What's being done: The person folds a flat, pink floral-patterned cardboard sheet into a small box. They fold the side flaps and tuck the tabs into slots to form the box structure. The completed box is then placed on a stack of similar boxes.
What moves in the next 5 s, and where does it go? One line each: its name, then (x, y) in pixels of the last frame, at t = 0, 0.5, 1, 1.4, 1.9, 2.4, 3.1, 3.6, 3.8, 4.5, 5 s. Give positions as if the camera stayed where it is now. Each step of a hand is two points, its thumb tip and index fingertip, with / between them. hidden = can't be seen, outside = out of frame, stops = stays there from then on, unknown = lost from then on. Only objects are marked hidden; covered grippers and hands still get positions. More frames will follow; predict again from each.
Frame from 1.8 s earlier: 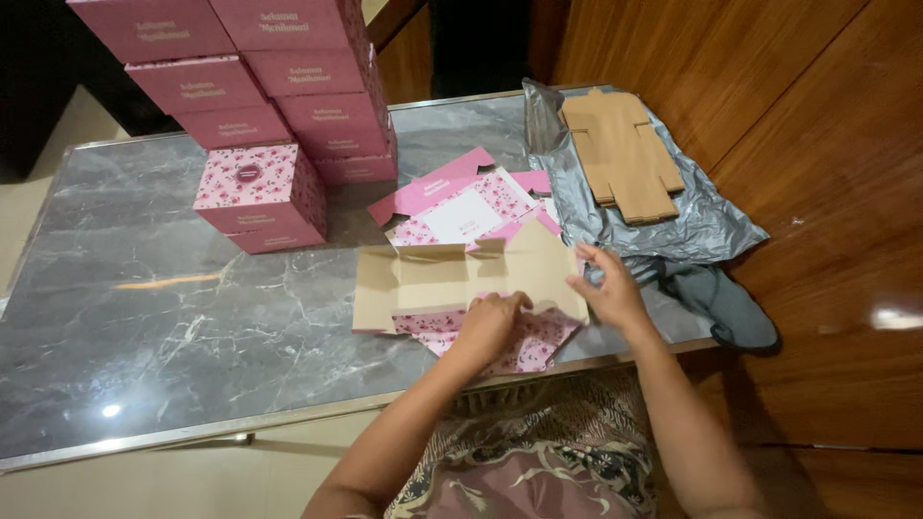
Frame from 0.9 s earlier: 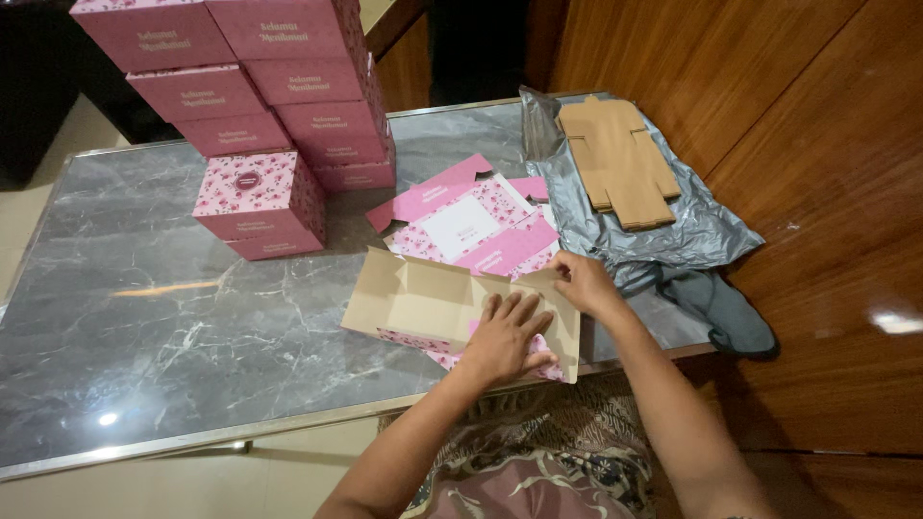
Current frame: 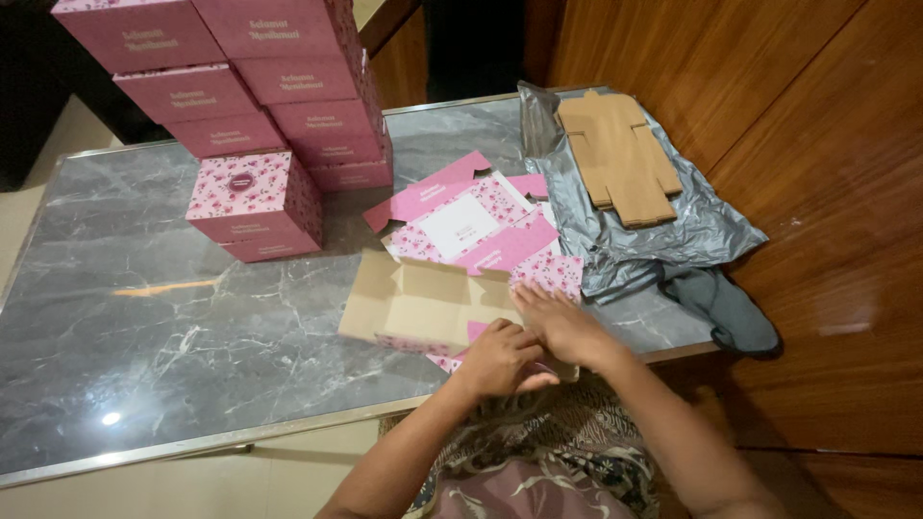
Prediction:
pink floral cardboard box: (456, 307) (458, 311) (460, 296) (453, 286) (482, 292) (501, 281) (492, 290) (485, 286) (481, 294) (494, 297) (491, 282)
left hand: (552, 382)/(532, 359) (488, 363)/(482, 344) (351, 351)/(342, 327) (454, 374)/(451, 363) (488, 303)/(503, 308) (501, 299)/(507, 286) (535, 318)/(546, 311) (538, 318)/(547, 319) (513, 303)/(534, 313) (513, 295)/(544, 308) (530, 309)/(530, 319)
right hand: (527, 324)/(512, 288) (597, 315)/(597, 296) (559, 327)/(554, 322) (516, 325)/(540, 278) (532, 368)/(526, 347) (576, 349)/(583, 345) (547, 338)/(547, 319) (543, 344)/(544, 318) (536, 354)/(532, 336) (545, 358)/(566, 309) (537, 346)/(556, 328)

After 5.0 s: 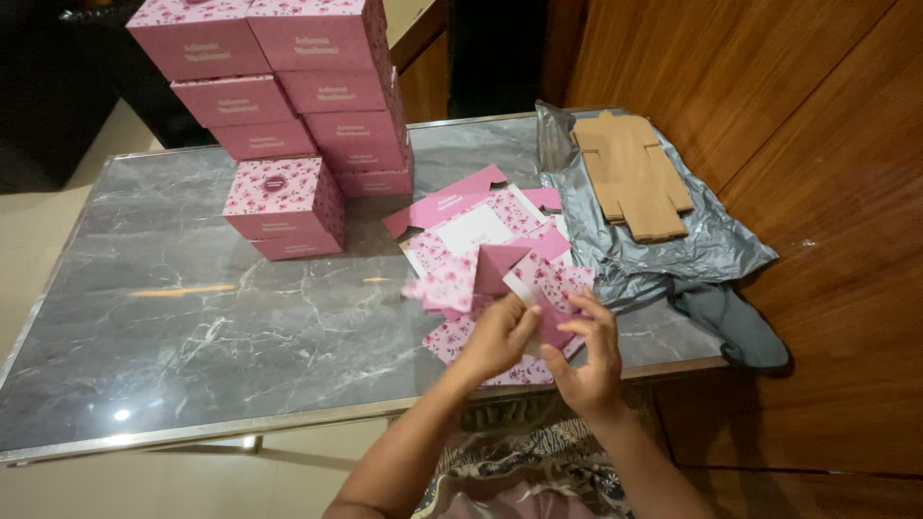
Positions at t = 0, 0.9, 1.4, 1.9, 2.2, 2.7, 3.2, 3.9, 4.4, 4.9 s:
pink floral cardboard box: (505, 285) (536, 283) (535, 275) (533, 276) (528, 271) (520, 267) (491, 272) (526, 288) (529, 298) (519, 295)
left hand: (541, 314)/(541, 325) (499, 325)/(497, 316) (502, 338)/(499, 327) (500, 340)/(499, 335) (500, 340)/(501, 332) (503, 339)/(504, 329) (501, 334)/(499, 324) (468, 313)/(494, 292) (490, 314)/(502, 302) (485, 314)/(494, 302)
right hand: (546, 347)/(566, 331) (571, 323)/(575, 315) (540, 320)/(551, 316) (528, 328)/(532, 324) (526, 330)/(529, 321) (524, 329)/(519, 323) (524, 330)/(502, 300) (522, 337)/(528, 332) (558, 339)/(532, 315) (561, 300)/(563, 297)

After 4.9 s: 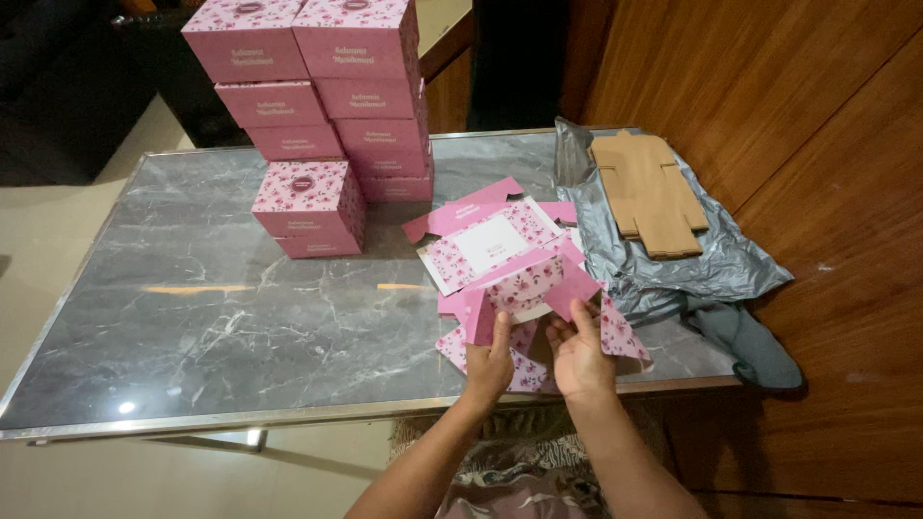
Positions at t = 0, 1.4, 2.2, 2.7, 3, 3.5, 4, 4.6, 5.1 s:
pink floral cardboard box: (537, 298) (533, 292) (532, 296) (532, 298) (530, 295) (539, 283) (528, 283) stops
left hand: (503, 315)/(511, 305) (510, 308)/(521, 298) (515, 311)/(529, 298) (525, 316)/(526, 304) (520, 313)/(528, 304) (481, 297)/(511, 304) (491, 292)/(524, 282) (505, 307)/(507, 308) (503, 305)/(508, 305)
right hand: (578, 306)/(579, 304) (559, 315)/(547, 304) (574, 308)/(568, 298) (570, 307)/(567, 292) (571, 302)/(570, 283) (586, 281)/(588, 270) (564, 302)/(552, 290) (564, 301)/(561, 284) (555, 301)/(554, 289)

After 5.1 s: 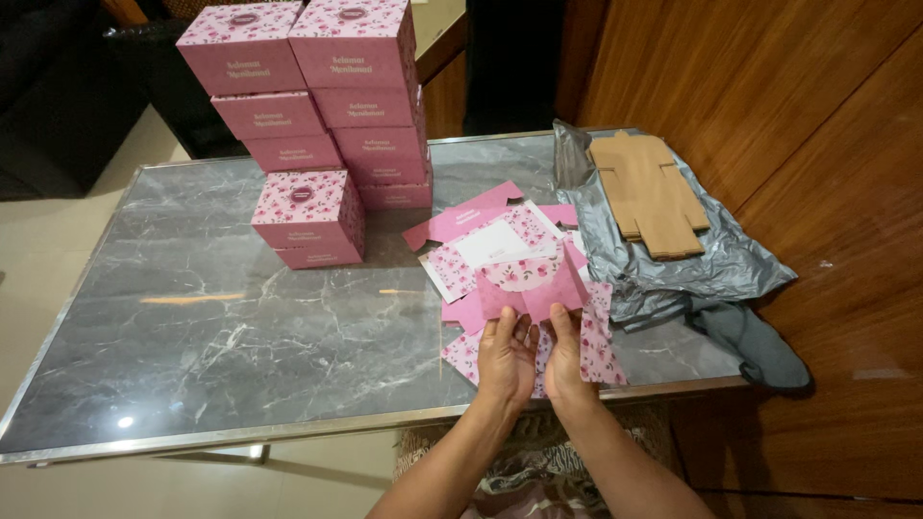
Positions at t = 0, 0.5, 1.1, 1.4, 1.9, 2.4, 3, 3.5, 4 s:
pink floral cardboard box: (528, 290) (528, 287) (589, 279) (549, 287) (517, 341) (523, 334) (525, 340) (521, 335) (523, 344)
left hand: (505, 313)/(510, 313) (516, 316)/(520, 317) (551, 353)/(563, 350) (474, 342)/(449, 300) (483, 376)/(463, 310) (485, 347)/(458, 307) (474, 332)/(481, 345) (476, 325)/(473, 342) (483, 360)/(471, 316)
right hand: (557, 308)/(556, 295) (558, 315)/(552, 305) (570, 283)/(578, 264) (559, 331)/(561, 319) (573, 358)/(562, 346) (610, 327)/(604, 300) (554, 348)/(578, 307) (550, 344)/(575, 302) (556, 358)/(578, 310)

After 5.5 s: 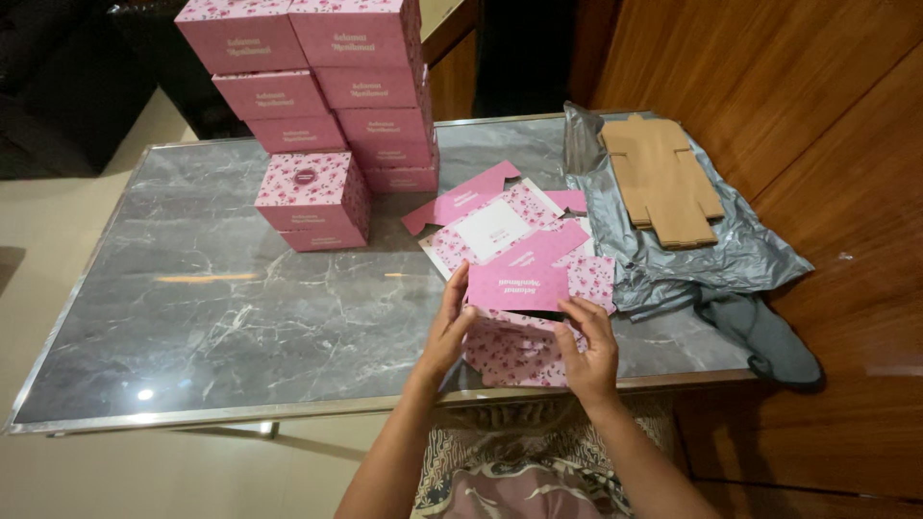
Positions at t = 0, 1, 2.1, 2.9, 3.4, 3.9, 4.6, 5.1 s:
pink floral cardboard box: (518, 307) (513, 305) (520, 307) (521, 308) (485, 284) (326, 178) (298, 166) (298, 166)
left hand: (477, 313)/(464, 265) (479, 314)/(454, 257) (488, 319)/(464, 267) (502, 307)/(469, 260) (439, 288)/(416, 251) (276, 199)/(259, 177) (239, 185)/(176, 181) (477, 332)/(467, 291)
right hand: (558, 325)/(560, 304) (542, 322)/(561, 279) (551, 309)/(563, 275) (553, 315)/(558, 289) (524, 292)/(534, 266) (389, 170)/(369, 169) (374, 166)/(361, 161) (515, 365)/(501, 314)

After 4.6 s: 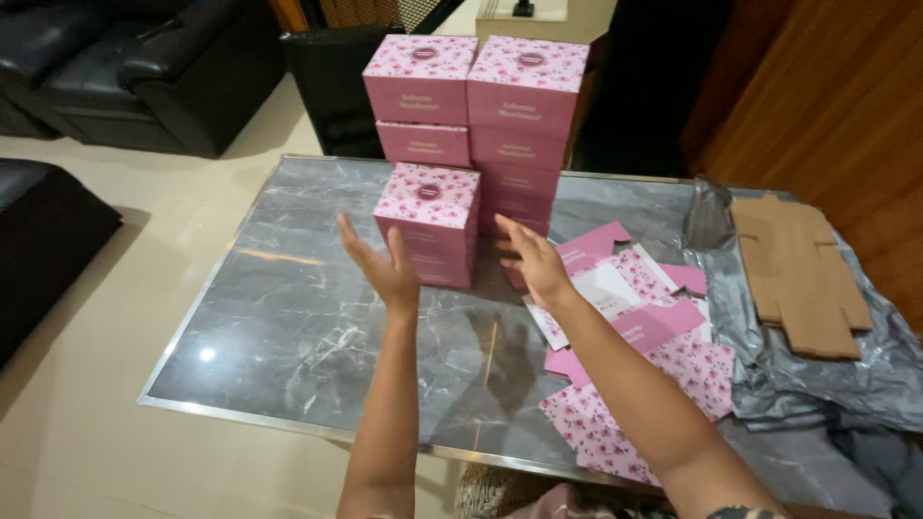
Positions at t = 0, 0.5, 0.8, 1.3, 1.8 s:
flat pink floral cardboard sheet: (635, 327) (640, 340) (648, 347) (638, 360) (670, 356)
left hand: (394, 232)/(341, 220) (587, 418)/(582, 370) (595, 454)/(596, 401) (583, 382)/(583, 376) (626, 370)/(596, 322)
right hand: (517, 229)/(501, 218) (625, 466)/(616, 404) (643, 493)/(625, 430) (622, 491)/(604, 453) (653, 473)/(653, 423)

